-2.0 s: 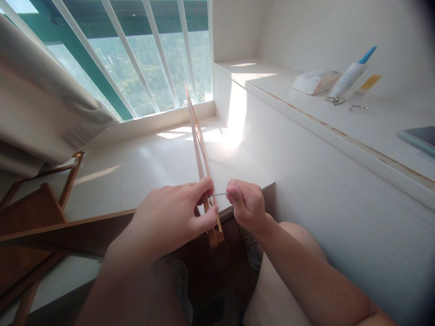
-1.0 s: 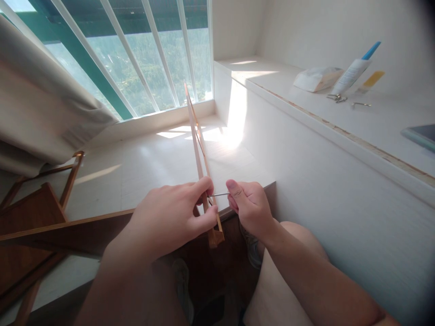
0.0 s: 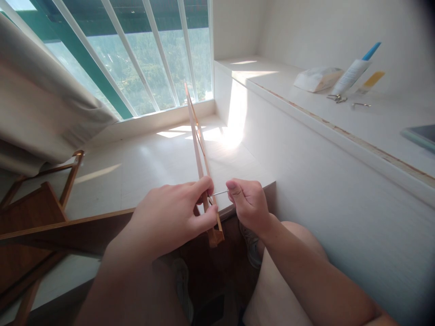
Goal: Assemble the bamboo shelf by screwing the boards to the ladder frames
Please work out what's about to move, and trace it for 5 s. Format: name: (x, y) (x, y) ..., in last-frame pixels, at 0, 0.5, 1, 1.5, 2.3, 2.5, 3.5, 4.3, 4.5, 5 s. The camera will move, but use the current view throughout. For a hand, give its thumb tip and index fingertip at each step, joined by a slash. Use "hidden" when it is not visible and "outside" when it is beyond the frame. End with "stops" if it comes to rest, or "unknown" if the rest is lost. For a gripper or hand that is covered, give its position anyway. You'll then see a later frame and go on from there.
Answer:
right hand: (228, 183)/(237, 204) (227, 188)/(238, 206) (227, 193)/(234, 209) (230, 185)/(234, 214) (228, 184)/(234, 208) (229, 181)/(236, 210) (232, 179)/(242, 208) (228, 186)/(237, 206) (226, 190)/(236, 206) (228, 190)/(237, 212)

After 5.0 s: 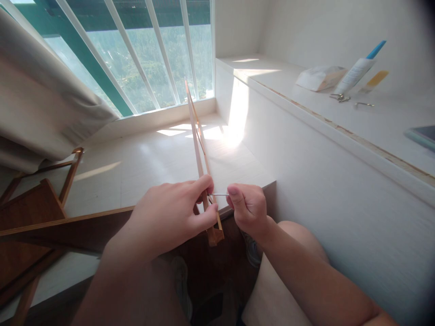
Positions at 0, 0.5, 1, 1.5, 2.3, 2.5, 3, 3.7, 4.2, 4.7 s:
right hand: (228, 189)/(237, 211) (228, 179)/(236, 212) (229, 178)/(241, 208) (228, 183)/(237, 206) (229, 183)/(235, 208) (228, 180)/(239, 209) (227, 184)/(238, 208) (227, 182)/(237, 206) (226, 189)/(235, 206) (227, 191)/(229, 205)

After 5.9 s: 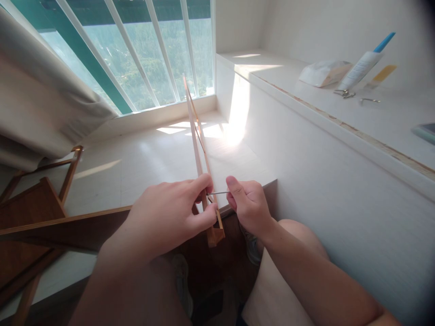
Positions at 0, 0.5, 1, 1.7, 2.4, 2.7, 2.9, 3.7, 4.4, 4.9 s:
right hand: (229, 178)/(241, 208) (228, 180)/(239, 206) (225, 190)/(237, 206) (227, 184)/(237, 209) (233, 176)/(242, 206) (225, 184)/(236, 207) (227, 182)/(237, 205) (227, 186)/(235, 206) (227, 177)/(240, 208) (229, 181)/(241, 208)

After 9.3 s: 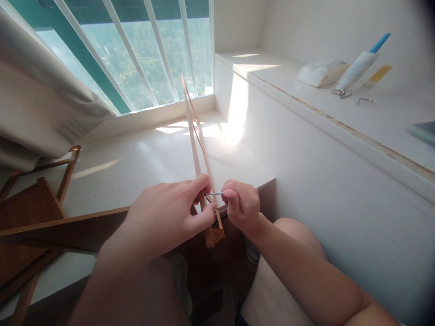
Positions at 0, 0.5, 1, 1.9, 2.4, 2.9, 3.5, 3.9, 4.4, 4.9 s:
right hand: (223, 192)/(225, 205) (224, 182)/(229, 212) (224, 175)/(230, 215) (223, 186)/(233, 206) (223, 193)/(232, 209) (224, 187)/(233, 210) (225, 178)/(235, 211) stops

